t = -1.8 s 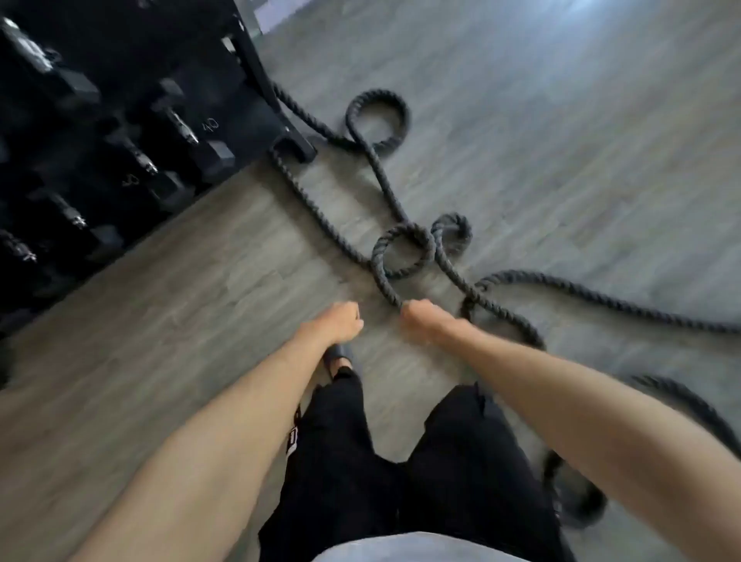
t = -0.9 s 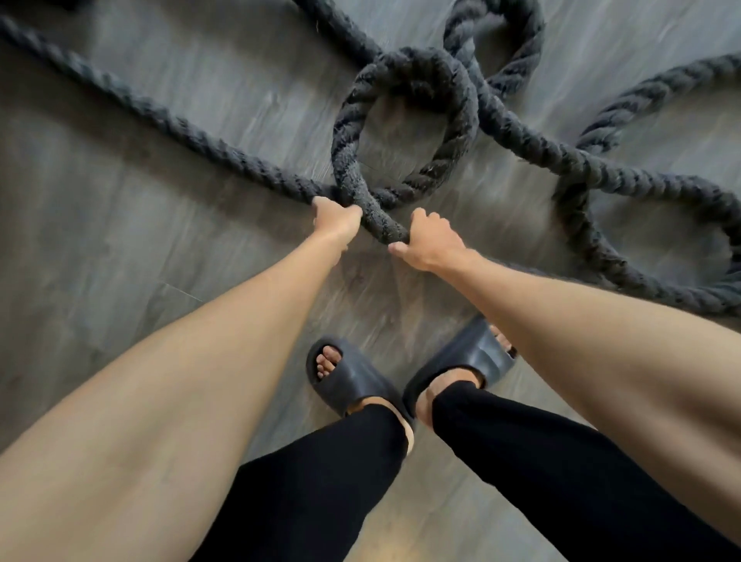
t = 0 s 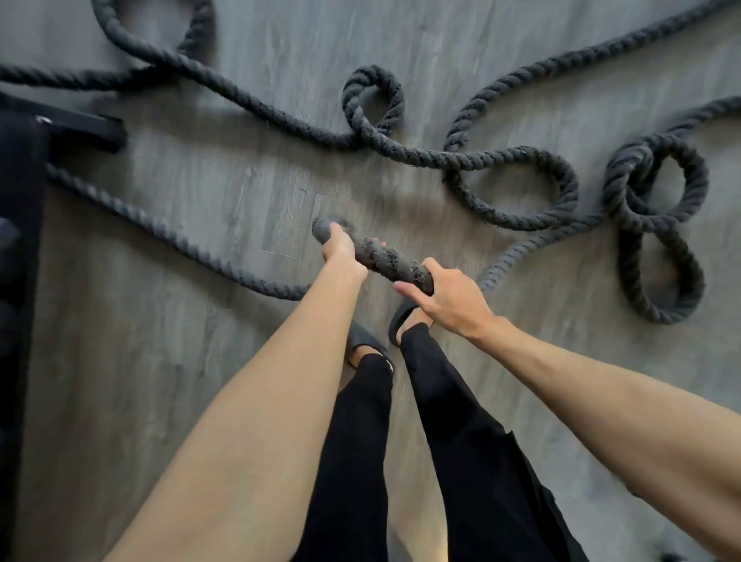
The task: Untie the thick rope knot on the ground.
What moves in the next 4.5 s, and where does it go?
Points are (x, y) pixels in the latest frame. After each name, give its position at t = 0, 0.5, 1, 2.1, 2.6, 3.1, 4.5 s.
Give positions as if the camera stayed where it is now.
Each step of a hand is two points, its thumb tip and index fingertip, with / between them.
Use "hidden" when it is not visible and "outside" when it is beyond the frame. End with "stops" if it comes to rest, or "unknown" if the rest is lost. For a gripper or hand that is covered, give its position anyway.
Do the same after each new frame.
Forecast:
thick black battle rope: (388, 261) (510, 299) (626, 362) outside outside outside outside
left hand: (341, 224)/(351, 234) (478, 301)/(465, 279) (566, 378)/(554, 371) outside/(735, 251) outside outside outside
right hand: (396, 282)/(427, 288) (504, 269)/(509, 320) (611, 367)/(597, 364) (716, 293)/outside outside outside outside

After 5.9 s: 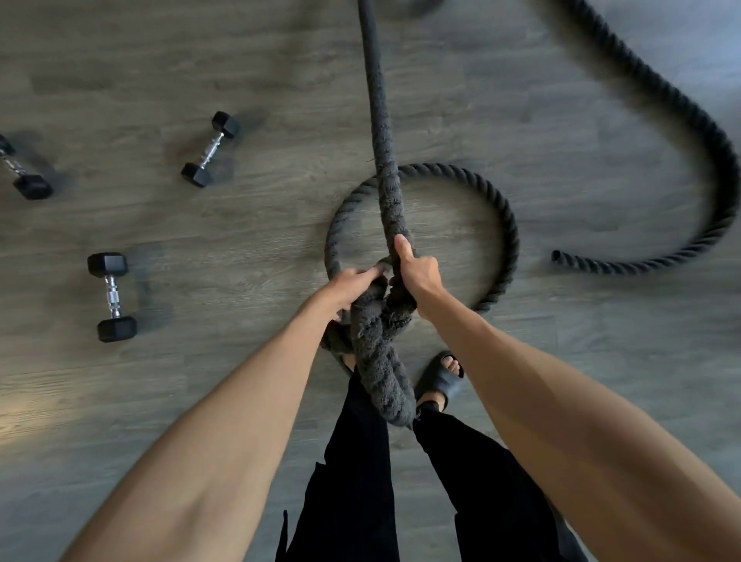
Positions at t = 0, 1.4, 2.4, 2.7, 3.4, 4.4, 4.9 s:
thick black battle rope: (376, 304) (402, 422) (446, 458) (507, 473) (526, 461) (512, 298) (512, 298)
left hand: (387, 268)/(382, 284) (416, 437)/(425, 449) (482, 464)/(496, 476) outside (630, 548)/(623, 543) (566, 413)/(567, 421) (473, 326)/(468, 315)
right hand: (396, 236)/(400, 270) outside/(430, 528) outside/(501, 551) (562, 457)/(525, 484) (616, 480)/(586, 484) (576, 448)/(563, 446) (484, 340)/(478, 339)

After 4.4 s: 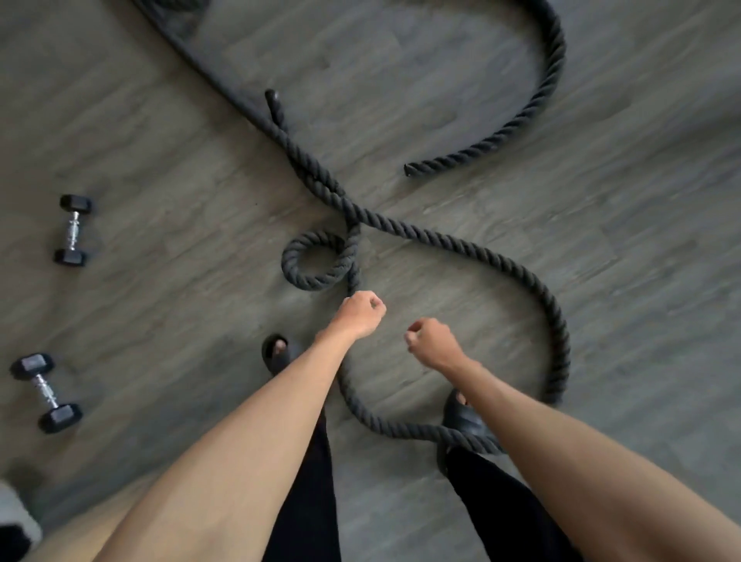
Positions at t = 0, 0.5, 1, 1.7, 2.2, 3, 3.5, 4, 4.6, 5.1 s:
thick black battle rope: (357, 220) (357, 220) (330, 248) (206, 242) (270, 205) (479, 323) (613, 374) (585, 318) (585, 318) (450, 209)
left hand: (376, 305)/(380, 312) (331, 271)/(328, 263) (332, 254)/(322, 272) (169, 198)/(185, 206) (229, 200)/(255, 217) (454, 253)/(491, 274) (603, 339)/(570, 350) (561, 302)/(557, 310) (480, 226)/(486, 227) (422, 200)/(417, 220)
right hand: (406, 334)/(404, 339) (345, 278)/(347, 280) (335, 302)/(353, 277) (198, 309)/(215, 303) (297, 197)/(316, 244) (501, 339)/(458, 358) (651, 357)/(649, 398) (637, 336)/(633, 348) (523, 227)/(523, 226) (470, 229)/(474, 219)

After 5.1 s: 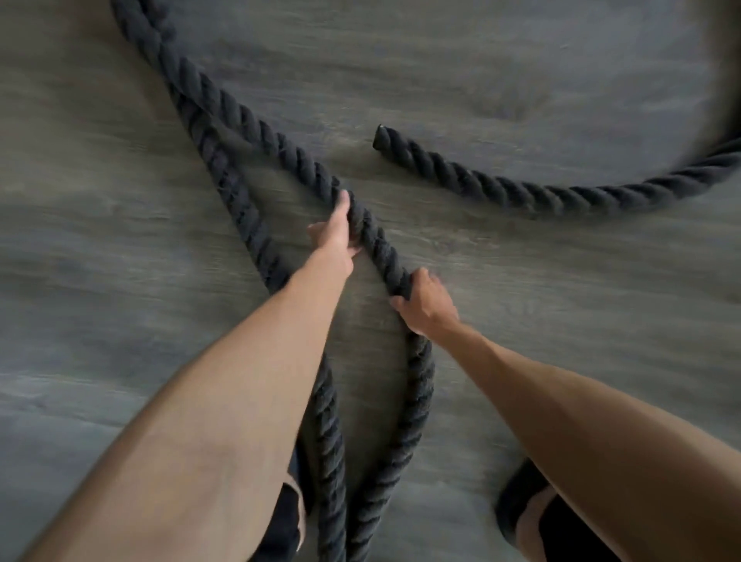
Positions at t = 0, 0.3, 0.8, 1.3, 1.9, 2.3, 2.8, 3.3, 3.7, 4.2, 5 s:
thick black battle rope: (376, 246) (425, 216) hidden hidden outside outside outside outside hidden outside outside
left hand: (352, 197)/(336, 224) (414, 92)/(410, 130) unknown
right hand: (392, 298)/(414, 287) (413, 314)/(432, 296) unknown

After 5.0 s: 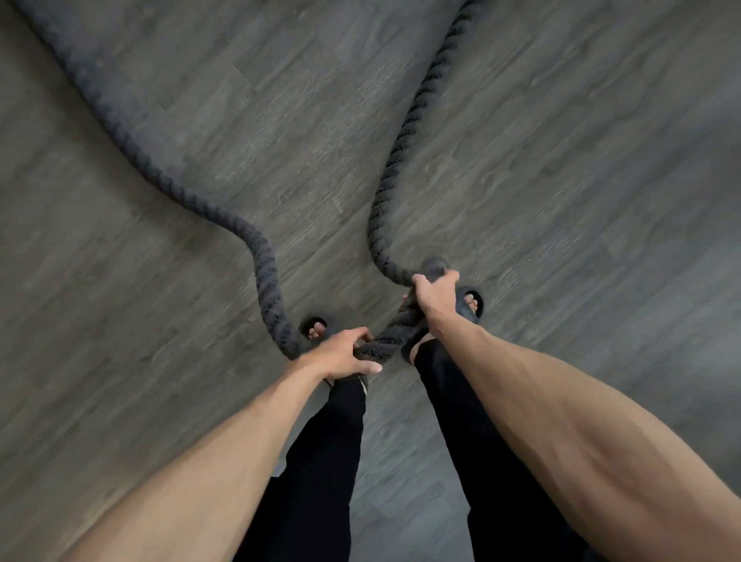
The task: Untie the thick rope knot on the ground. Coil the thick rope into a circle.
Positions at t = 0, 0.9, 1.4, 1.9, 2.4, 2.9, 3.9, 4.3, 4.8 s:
thick black battle rope: (396, 334) (560, 173) (560, 173) (560, 173) outside outside outside outside outside
left hand: (382, 365)/(373, 341) (552, 104)/(545, 114) outside outside outside outside outside outside outside
right hand: (415, 278)/(438, 276) (621, 77)/(605, 91) outside outside outside outside outside outside outside

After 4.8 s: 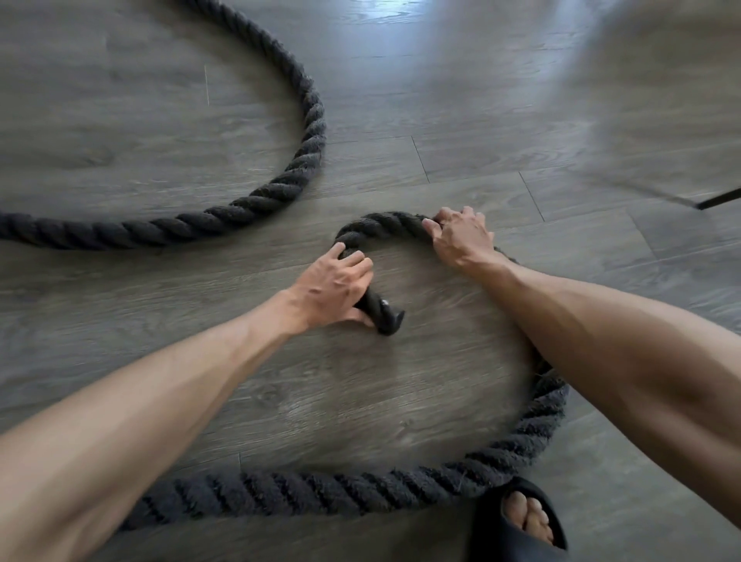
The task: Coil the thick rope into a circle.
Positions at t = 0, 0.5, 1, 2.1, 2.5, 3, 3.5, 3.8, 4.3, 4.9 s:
thick black battle rope: (399, 224) (397, 222) (344, 242) (326, 248) (319, 370) (213, 376) (167, 409) (78, 432) (21, 442) outside
left hand: (376, 324)/(355, 283) (370, 254)/(343, 259) (329, 231)/(342, 257) (301, 274)/(247, 232) (293, 296)/(286, 242) (155, 345)/(75, 311) (109, 358)/(48, 319) outside outside outside
right hand: (425, 224)/(436, 225) (424, 249)/(443, 244) (344, 281)/(373, 225) (350, 284)/(392, 241) (313, 304)/(308, 244) (237, 312)/(240, 258) (152, 332)/(155, 268) (58, 363)/(152, 300) outside/(30, 281) outside/(5, 297)

